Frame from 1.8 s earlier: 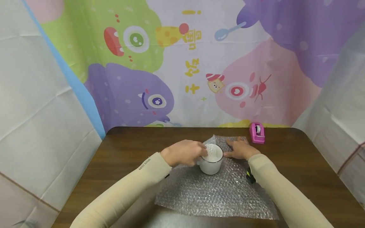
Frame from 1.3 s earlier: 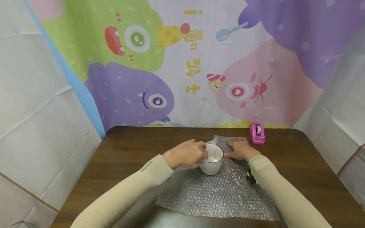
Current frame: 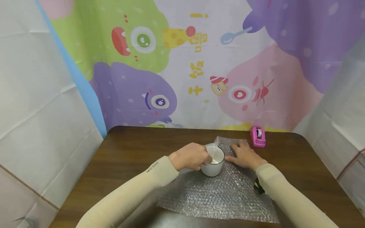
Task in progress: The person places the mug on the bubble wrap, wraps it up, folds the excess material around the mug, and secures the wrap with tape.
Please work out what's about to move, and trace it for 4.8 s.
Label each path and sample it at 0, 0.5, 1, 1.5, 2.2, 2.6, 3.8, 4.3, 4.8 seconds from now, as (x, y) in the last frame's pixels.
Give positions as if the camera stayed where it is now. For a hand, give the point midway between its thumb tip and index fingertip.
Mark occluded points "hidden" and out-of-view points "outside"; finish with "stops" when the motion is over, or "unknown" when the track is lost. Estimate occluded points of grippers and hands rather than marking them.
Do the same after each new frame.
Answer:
right hand: (224, 149) (228, 154) (237, 165) (245, 184) (257, 203) (259, 210) (263, 202) (261, 198) (259, 197)

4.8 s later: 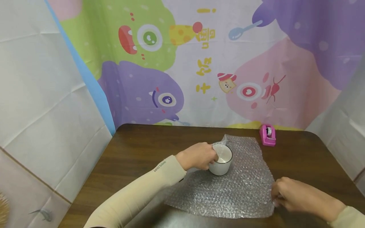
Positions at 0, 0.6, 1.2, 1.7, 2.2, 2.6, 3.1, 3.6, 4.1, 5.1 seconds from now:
clear bubble wrap sheet: (226, 182) (225, 180) (223, 179) (222, 178) (220, 178) (219, 177) (219, 177) (217, 177) (215, 176) (211, 176)
right hand: (268, 198) (265, 187) (263, 178) (258, 172) (257, 168) (255, 165) (254, 163) (245, 157) (243, 156) (235, 152)

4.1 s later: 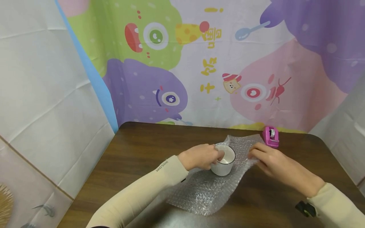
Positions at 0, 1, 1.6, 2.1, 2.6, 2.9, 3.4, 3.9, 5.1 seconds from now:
clear bubble wrap sheet: (218, 176) (214, 176) (213, 175) (213, 174) stops
left hand: (213, 160) (213, 159) (213, 160) (213, 159) (211, 154) (211, 151) (212, 147) (210, 140) (209, 139)
right hand: (247, 157) (239, 152) (229, 146) (227, 147) (228, 149) (229, 148) (227, 159) (223, 162) (220, 159)

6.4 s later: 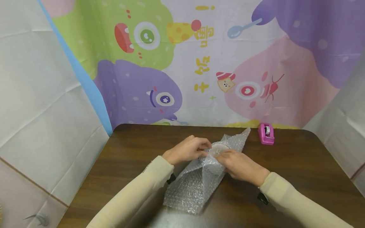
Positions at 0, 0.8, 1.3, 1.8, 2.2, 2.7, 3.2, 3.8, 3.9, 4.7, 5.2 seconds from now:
left hand: (207, 150) (207, 150) (206, 151) (206, 151) (206, 151) (206, 151) (206, 151) (207, 151) (207, 152) (206, 153) (200, 157)

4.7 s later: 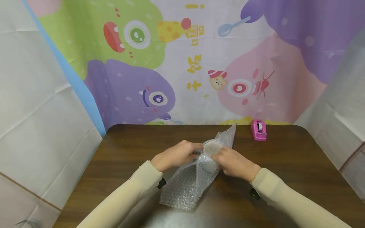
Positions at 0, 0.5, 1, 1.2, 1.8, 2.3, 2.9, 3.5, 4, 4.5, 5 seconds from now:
left hand: (199, 152) (193, 155) (192, 169) (188, 175) (174, 191) (168, 201) (170, 192) (174, 191) (181, 188) (184, 185) (190, 179)

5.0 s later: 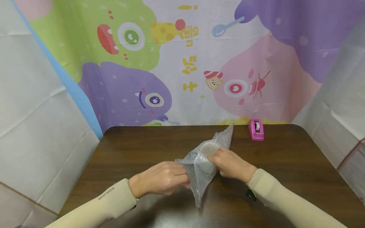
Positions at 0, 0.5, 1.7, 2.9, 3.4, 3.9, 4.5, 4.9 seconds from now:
white mug with dark rim: (208, 158) (208, 158) (209, 158) (205, 159) (199, 161) stops
clear bubble wrap sheet: (203, 167) (204, 166) (206, 165) (204, 164) (199, 164) stops
left hand: (186, 181) (189, 176) (190, 170) (187, 164) (183, 159) (184, 153) (189, 149) (192, 146)
right hand: (213, 162) (213, 162) (214, 157) (213, 158) (207, 161) stops

